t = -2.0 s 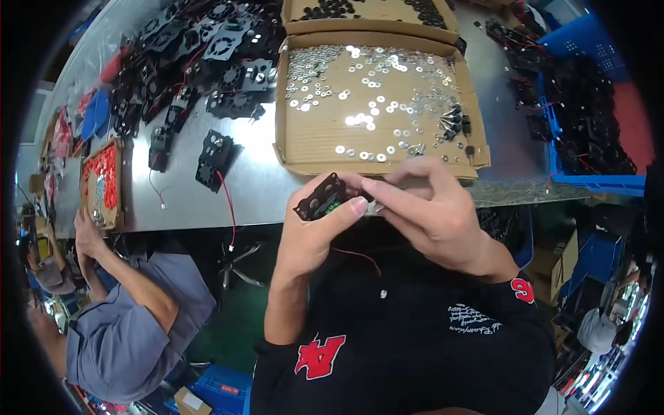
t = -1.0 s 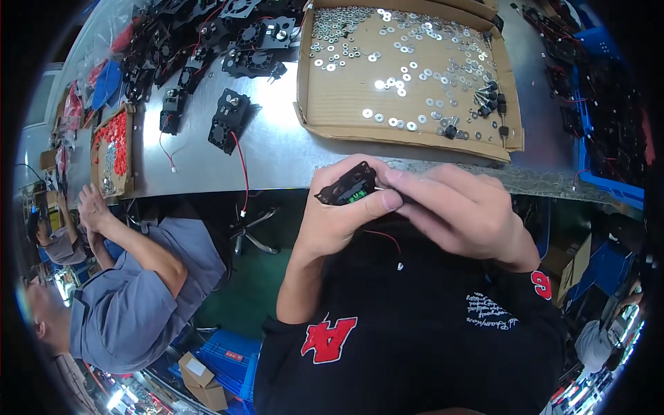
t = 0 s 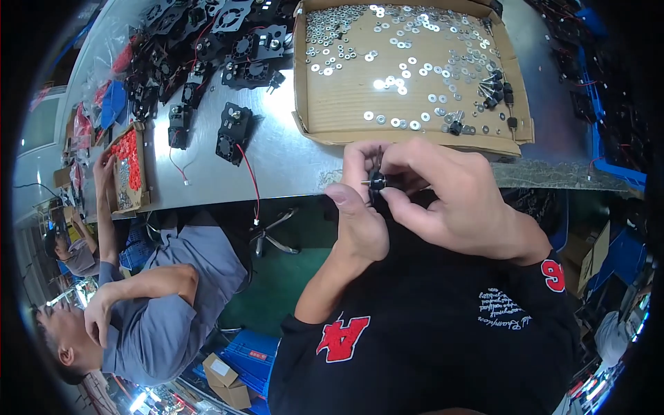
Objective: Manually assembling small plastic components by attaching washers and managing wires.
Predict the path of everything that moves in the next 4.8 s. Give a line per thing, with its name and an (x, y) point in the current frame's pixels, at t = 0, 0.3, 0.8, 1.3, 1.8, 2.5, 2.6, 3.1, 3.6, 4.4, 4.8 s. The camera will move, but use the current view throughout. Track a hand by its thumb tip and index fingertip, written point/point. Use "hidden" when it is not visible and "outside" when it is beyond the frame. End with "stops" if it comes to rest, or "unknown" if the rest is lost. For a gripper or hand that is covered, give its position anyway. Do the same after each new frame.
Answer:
black fan bracket assembly with red wire: (376, 187) (371, 181) (363, 173) (355, 194) (360, 190) (386, 171) (385, 170) (367, 187) (374, 175) (388, 168) (386, 178)
bolt with black rubber spacer: (377, 182) (373, 171) (367, 178) (362, 196) (370, 190) (384, 179) (382, 177) (361, 197) (373, 181) (388, 173) (387, 185)
black rubber washer: hidden hidden hidden hidden hidden hidden hidden outside (387, 3) (388, 173) (387, 185)
left hand: (316, 191)/(391, 150) (346, 161)/(379, 142) (355, 172)/(374, 140) (349, 201)/(366, 154) (384, 204)/(364, 155) (389, 173)/(376, 122) (388, 167)/(373, 120) (374, 171)/(357, 141) (374, 176)/(353, 138) (378, 178)/(362, 153) (373, 179)/(364, 146)
right hand: (396, 191)/(389, 170) (395, 187)/(395, 166) (393, 190)/(383, 169) (386, 200)/(379, 179) (399, 194)/(387, 176) (424, 176)/(418, 155) (442, 118)/(434, 92) outside outside (405, 194)/(390, 150) outside

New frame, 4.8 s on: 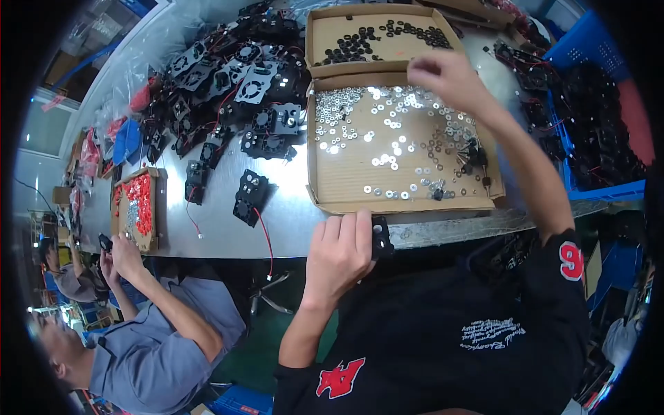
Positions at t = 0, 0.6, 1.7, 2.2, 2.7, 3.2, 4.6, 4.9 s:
black fan bracket assembly with red wire: (380, 238) (373, 249) (387, 238) (393, 236) (392, 244) (390, 243) (392, 247) (395, 248)
bolt with black rubber spacer: (381, 244) (373, 255) hidden hidden (393, 248) (390, 248) (392, 250) (395, 252)
black rubber washer: (381, 244) (373, 255) hidden hidden (393, 249) (390, 249) (393, 251) (395, 253)
silver flat washer: hidden (395, 107) hidden (392, 248) (393, 248) (390, 248) (392, 250) (395, 252)
small silver nut: hidden hidden hidden hidden hidden hidden (346, 144) (364, 169)
left hand: (369, 240)/(362, 211) (361, 252)/(357, 214) (374, 261)/(369, 218) (383, 255)/(375, 231) (381, 261)/(371, 222) (379, 261)/(367, 219) (381, 263)/(371, 222) (382, 263)/(373, 225)
right hand: (414, 71)/(415, 68) (403, 108)/(401, 100) (400, 245)/(391, 240) (402, 254)/(398, 240) (349, 119)/(350, 112) (345, 114)/(352, 109) (357, 142)/(360, 136) (365, 146)/(369, 136)

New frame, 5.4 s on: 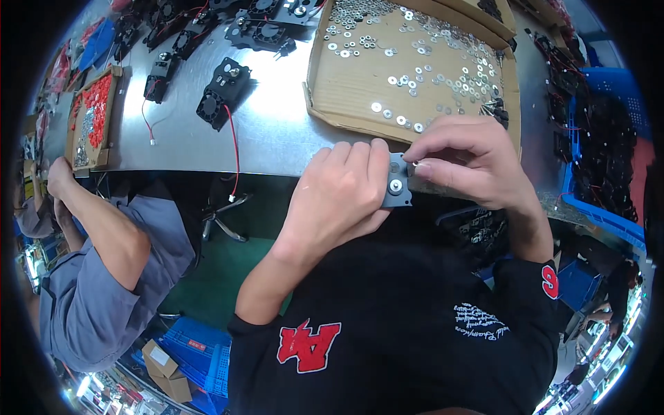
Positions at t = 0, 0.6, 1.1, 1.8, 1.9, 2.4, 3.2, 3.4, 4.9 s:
black fan bracket assembly with red wire: (396, 181) (407, 180) (413, 180) (416, 175) (418, 176) (415, 165) (401, 159) (399, 159) (373, 154)
bolt with black rubber spacer: (395, 186) (406, 186) (412, 187) (417, 179) (417, 178) (415, 169) (404, 165) (401, 163) (377, 158)
black rubber washer: (395, 187) (406, 187) (410, 184) (416, 180) (417, 180) (415, 170) (404, 166) (401, 164) (377, 159)
silver flat washer: (395, 186) (406, 186) (411, 188) (417, 180) (417, 179) (415, 169) (404, 165) (401, 163) (377, 158)
small silver nut: (415, 164) (424, 175) (415, 184) (419, 179) (417, 178) (415, 168) (404, 164) (401, 163) (377, 158)
left hand: (371, 198)/(377, 147) (384, 193)/(385, 159) (392, 182)/(390, 166) (395, 169)/(391, 166) (394, 169)/(390, 164) (389, 166)/(390, 149) (377, 177)/(381, 143) (376, 177)/(379, 149) (364, 167)/(353, 154)
right hand: (426, 166)/(417, 154) (440, 177)/(431, 164) (429, 188)/(420, 174) (420, 193)/(423, 171) (419, 186)/(426, 163) (416, 199)/(430, 148) (409, 196)/(435, 140) (408, 189)/(446, 124) (413, 184)/(402, 146)

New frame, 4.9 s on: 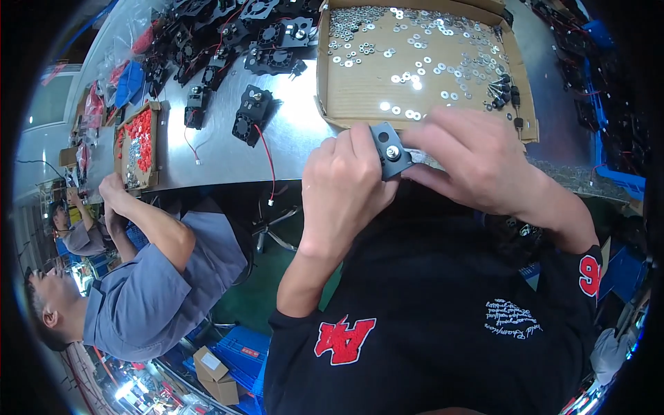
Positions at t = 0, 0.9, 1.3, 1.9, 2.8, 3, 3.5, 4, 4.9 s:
black fan bracket assembly with red wire: (389, 149) (380, 150) (377, 147) (376, 143) (377, 159) (369, 161) (282, 125) (247, 109) (247, 109)
bolt with black rubber spacer: (392, 153) (383, 155) (378, 148) (376, 147) (385, 156) (379, 156) hidden hidden hidden
black rubber washer: (392, 154) (382, 150) (378, 149) (376, 150) (372, 153) (364, 157) hidden hidden hidden
silver flat washer: (392, 153) (383, 155) (378, 148) (376, 147) (369, 152) (360, 156) hidden hidden hidden
small silver nut: (392, 153) (384, 155) (378, 148) (379, 144) (364, 151) (357, 155) hidden hidden hidden
black fan bracket assembly with red wire: hidden hidden hidden hidden hidden hidden hidden (576, 40) (540, 44)
left hand: (384, 163)/(367, 151) (382, 169)/(363, 137) (381, 166)/(361, 132) (379, 161)/(360, 123) (411, 164)/(391, 132) (401, 161)/(380, 133) (305, 126)/(267, 106) (270, 117)/(215, 102) (451, 170)/(444, 139)
right hand: (426, 171)/(400, 135) (414, 171)/(402, 97) (417, 169)/(396, 107) (403, 160)/(392, 90) (416, 174)/(403, 142) (411, 159)/(398, 141) (491, 152)/(486, 144) (579, 40)/(594, 45) (568, 77)/(553, 43)

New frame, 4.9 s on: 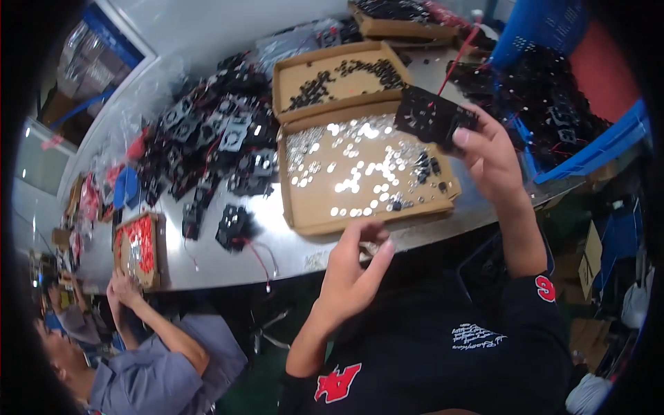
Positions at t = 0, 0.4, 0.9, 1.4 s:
black fan bracket assembly with red wire: (434, 118) (358, 223) (346, 248) (334, 246)
left hand: (389, 246)/(380, 224) (324, 212)/(358, 203) (375, 258)/(347, 233) (343, 251)/(354, 231)
right hand: (461, 133)/(445, 110) (392, 229)/(382, 223) (391, 157)/(379, 140) (418, 118)/(421, 113)

